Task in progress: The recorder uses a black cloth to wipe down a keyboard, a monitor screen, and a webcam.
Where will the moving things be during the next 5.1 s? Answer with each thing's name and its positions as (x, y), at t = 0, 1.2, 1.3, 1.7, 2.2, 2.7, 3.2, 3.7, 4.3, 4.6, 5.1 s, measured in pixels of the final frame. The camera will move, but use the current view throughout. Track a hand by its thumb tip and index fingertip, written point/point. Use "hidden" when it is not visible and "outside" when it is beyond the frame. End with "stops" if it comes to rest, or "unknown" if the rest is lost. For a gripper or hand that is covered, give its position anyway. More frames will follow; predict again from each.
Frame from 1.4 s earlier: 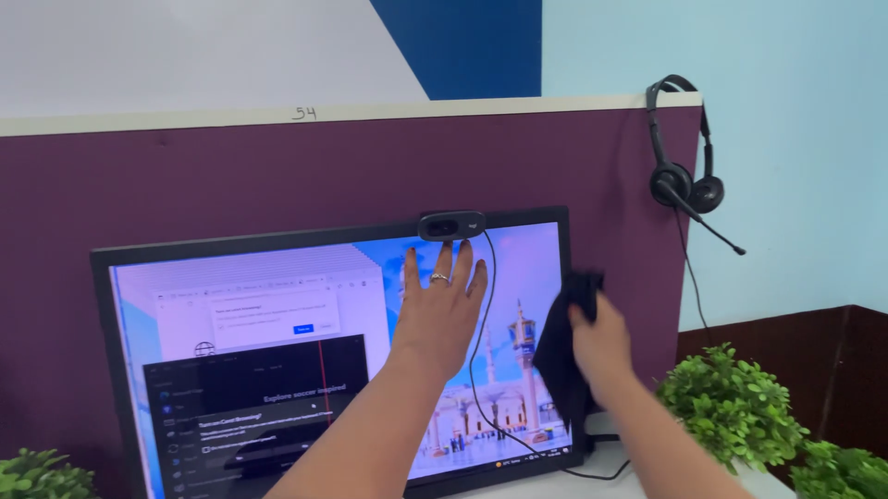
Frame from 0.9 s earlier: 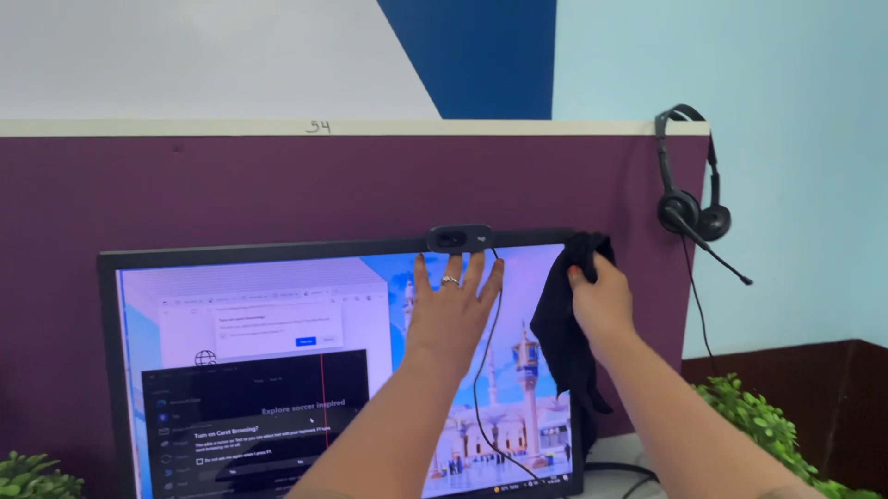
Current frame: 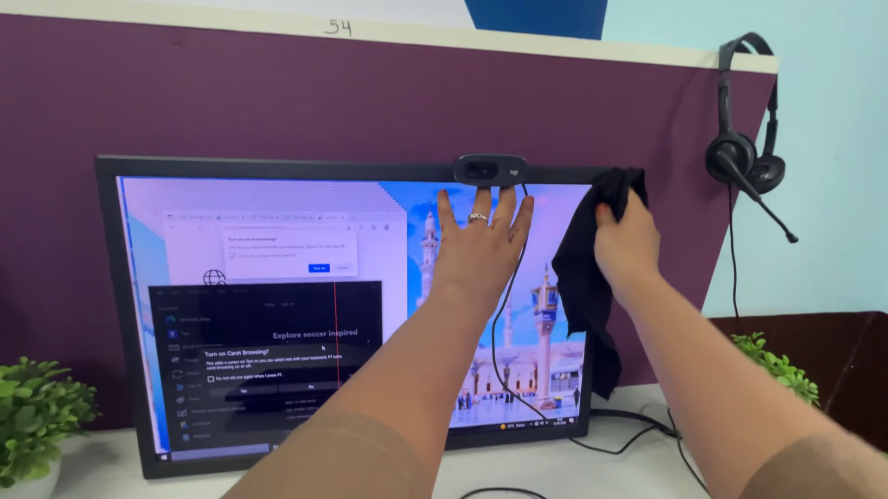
black cloth: (586, 270) (582, 404) (584, 398) (590, 282) (598, 271) (577, 342) (581, 420) (581, 295) (580, 424) (581, 312) (568, 405)
left hand: (489, 257)/(525, 200) (500, 254)/(530, 197) (500, 256)/(530, 196) (505, 254)/(532, 202) (498, 262)/(526, 206) (505, 245)/(526, 198) (499, 252)/(528, 202) (494, 251)/(528, 200) (489, 253)/(528, 203) (495, 248)/(524, 201) (482, 271)/(505, 224)
right hand: (605, 205)/(608, 195) (597, 360)/(599, 346) (596, 369)/(603, 353) (612, 205)/(616, 191) (599, 205)/(618, 174) (594, 287)/(608, 277) (590, 381)/(595, 372) (601, 229)/(608, 216) (593, 387)/(599, 375) (596, 241)/(605, 222) (586, 374)/(599, 364)

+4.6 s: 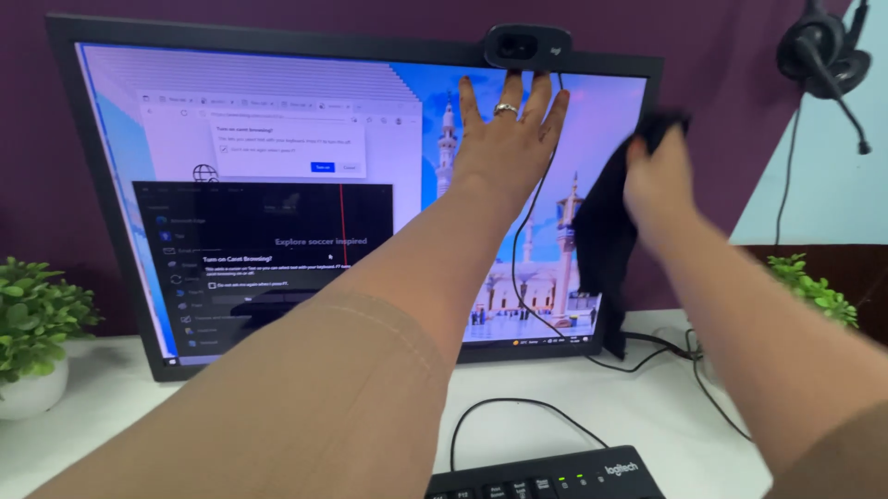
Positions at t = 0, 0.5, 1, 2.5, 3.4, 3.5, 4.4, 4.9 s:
black cloth: (606, 225) (581, 318) (656, 242) (495, 54) (321, 67) (318, 99) (324, 115) (287, 296)
left hand: (521, 145)/(559, 88) (505, 170)/(536, 114) (421, 219)/(471, 141) (229, 120)/outside (222, 151)/outside (201, 160)/outside (67, 245)/(53, 109) (115, 323)/(74, 199)
right hand: (635, 144)/(648, 122) (604, 288)/(619, 280) (596, 264)/(607, 218) (401, 2)/outside (265, 101)/(176, 5) (254, 136)/(162, 40) (277, 137)/(184, 44) (253, 344)/(149, 317)

